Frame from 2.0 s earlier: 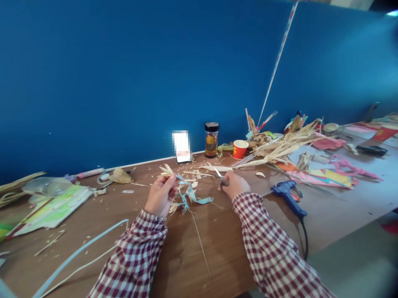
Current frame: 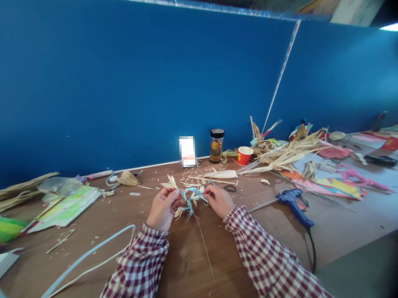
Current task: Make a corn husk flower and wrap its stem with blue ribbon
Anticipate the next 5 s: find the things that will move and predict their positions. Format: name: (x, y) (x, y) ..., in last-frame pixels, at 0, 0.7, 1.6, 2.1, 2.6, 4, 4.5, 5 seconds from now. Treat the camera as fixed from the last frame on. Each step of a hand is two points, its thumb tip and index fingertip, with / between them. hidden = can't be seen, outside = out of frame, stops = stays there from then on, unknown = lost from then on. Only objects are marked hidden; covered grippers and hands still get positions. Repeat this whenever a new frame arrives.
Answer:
small single corn husk flower: (171, 183) (177, 183) (201, 190) (209, 196) (216, 205) (209, 196) (200, 189) (197, 190)
corn husk flower sprig on blue-wrapped wire stem: (188, 204) (188, 204) (188, 204) (188, 204) (188, 204) (188, 204) (189, 203) (193, 197)
light blue ribbon strip: (198, 192) (216, 184) (227, 187) stops
left hand: (180, 190)/(176, 190) (184, 192)/(180, 190) (203, 204)/(198, 196) (211, 211)/(209, 205) (217, 220)/(218, 215) (219, 216)/(224, 219) (189, 216)/(188, 218) (195, 203)/(195, 207)
right hand: (206, 195)/(204, 195) (226, 179)/(224, 173) (202, 197)/(204, 201) (209, 201)/(207, 205) unknown

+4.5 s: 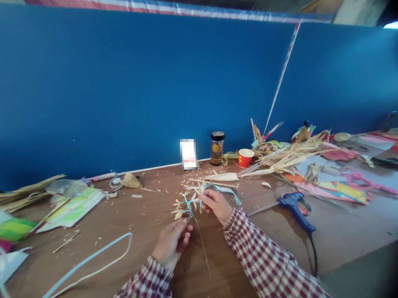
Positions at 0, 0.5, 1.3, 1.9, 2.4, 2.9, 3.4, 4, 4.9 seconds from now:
small single corn husk flower: (200, 192) (197, 193) (202, 188) (200, 188) (199, 189) (200, 188) (200, 188) (202, 189) (197, 199)
corn husk flower sprig on blue-wrapped wire stem: (188, 207) (193, 200) (193, 194) (192, 193) (191, 193) (191, 192) (192, 192) (189, 193) (177, 189)
left hand: (189, 219)/(188, 221) (195, 206)/(194, 210) (192, 203)/(192, 201) (199, 206)/(193, 202) (197, 205)/(192, 202) (198, 204)/(192, 201) (195, 203)/(192, 200) (189, 201)/(188, 199) (178, 197)/(177, 194)
right hand: (201, 196)/(203, 200) (194, 200)/(197, 203) (198, 196)/(202, 197) (199, 198)/(200, 200) (198, 199)/(200, 200) (199, 199)/(200, 199) (200, 198)/(200, 198) (202, 195)/(201, 196) (201, 206)/(199, 195)

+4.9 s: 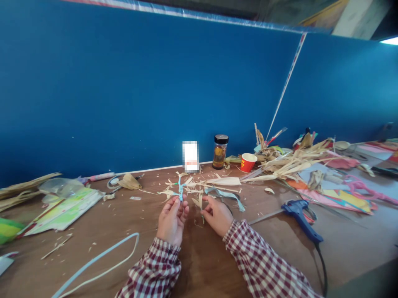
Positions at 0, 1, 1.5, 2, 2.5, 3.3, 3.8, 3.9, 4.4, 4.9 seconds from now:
corn husk flower sprig on blue-wrapped wire stem: (181, 192) (198, 196) (201, 198) (200, 199) (200, 200) (199, 198) (188, 194) (189, 195) stops
light blue ribbon strip: (230, 195) (230, 195) (230, 195) (230, 195) (230, 195) (230, 195) (230, 195) (212, 190) (211, 192) (208, 203)
left hand: (180, 200)/(179, 197) (195, 206)/(193, 203) (202, 209)/(200, 205) (200, 209)/(198, 205) (203, 210)/(200, 207) (203, 209)/(201, 209) (194, 203)/(192, 205) stops
right hand: (203, 211)/(201, 199) (204, 200)/(201, 202) (203, 202)/(204, 203) (203, 206)/(203, 206) (202, 209)/(201, 210) (201, 206)/(203, 211) (220, 191)/(217, 185) (219, 193)/(214, 183) (220, 192)/(220, 194) (204, 205)/(203, 206)

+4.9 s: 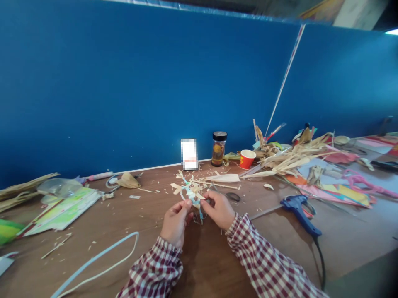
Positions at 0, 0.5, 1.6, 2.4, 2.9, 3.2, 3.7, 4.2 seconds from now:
corn husk flower sprig on blue-wrapped wire stem: (190, 194) (194, 195) (195, 197) (196, 196) (193, 194) (192, 195) (200, 194) (201, 194)
light blue ribbon strip: (206, 200) (206, 201) (201, 210) (201, 205) (198, 206) (203, 207) (206, 215) (205, 215)
left hand: (193, 200)/(192, 201) (197, 203)/(194, 204) (200, 207)/(197, 206) (199, 208)/(197, 204) (196, 204)/(193, 201) (198, 205)/(193, 199) (203, 208)/(202, 207) (205, 208)/(205, 212)
right hand: (202, 202)/(202, 203) (202, 204)/(201, 204) (201, 207)/(202, 211) (201, 206)/(199, 209) (202, 204)/(199, 206) stops

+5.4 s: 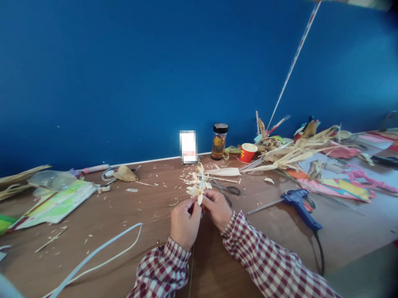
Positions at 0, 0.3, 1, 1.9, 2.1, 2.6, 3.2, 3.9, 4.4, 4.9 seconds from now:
corn husk flower sprig on blue-wrapped wire stem: (201, 186) (202, 185) (194, 186) (192, 188) (192, 188) (193, 188) (203, 184) (195, 187) (192, 187) (187, 186)
left hand: (200, 201)/(205, 203) (198, 195)/(203, 197) (199, 199)/(197, 200) (200, 199)/(195, 201) (198, 199)/(195, 201) (198, 200)/(195, 201) (198, 197)/(197, 197) (199, 198)/(196, 193) (192, 196)/(191, 193) (191, 196)/(190, 191)
right hand: (198, 196)/(196, 199) (202, 192)/(199, 193) (199, 200)/(195, 198) (203, 196)/(202, 189) (204, 197)/(203, 188) (202, 194)/(201, 194) (204, 191)/(203, 193) (201, 196)/(201, 200) (201, 197)/(200, 194) (201, 197)/(200, 195)

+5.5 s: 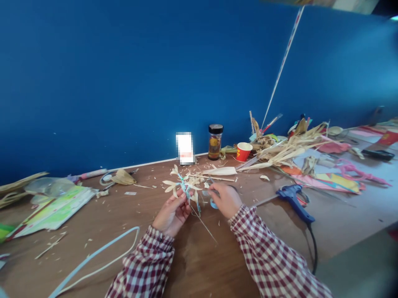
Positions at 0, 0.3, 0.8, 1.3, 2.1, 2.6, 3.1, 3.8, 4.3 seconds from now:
corn husk flower sprig on blue-wrapped wire stem: (183, 185) (184, 187) (181, 187) (174, 191) (176, 191) (179, 193) stops
light blue ribbon strip: (213, 199) (210, 203) (216, 202) (215, 202) (233, 200) stops
blue hot glue gun: (293, 199) (293, 199) (293, 199) (293, 199) (293, 199) (293, 195) (300, 191) (228, 218) (218, 213)
left hand: (187, 195)/(187, 188) (184, 195)/(184, 190) (185, 194)/(183, 190) (179, 196)/(175, 194) (178, 198)/(177, 194) (179, 200)/(179, 196) (181, 200)/(179, 195) (184, 199)/(181, 199) (185, 200)/(182, 198)
right hand: (211, 192)/(209, 192) (208, 198)/(207, 197) (223, 192)/(223, 194) (215, 197)/(217, 198) (291, 208)/(289, 206) (296, 209)/(301, 204) (307, 202)/(308, 194) (237, 222)/(223, 229) (224, 217)/(214, 223)

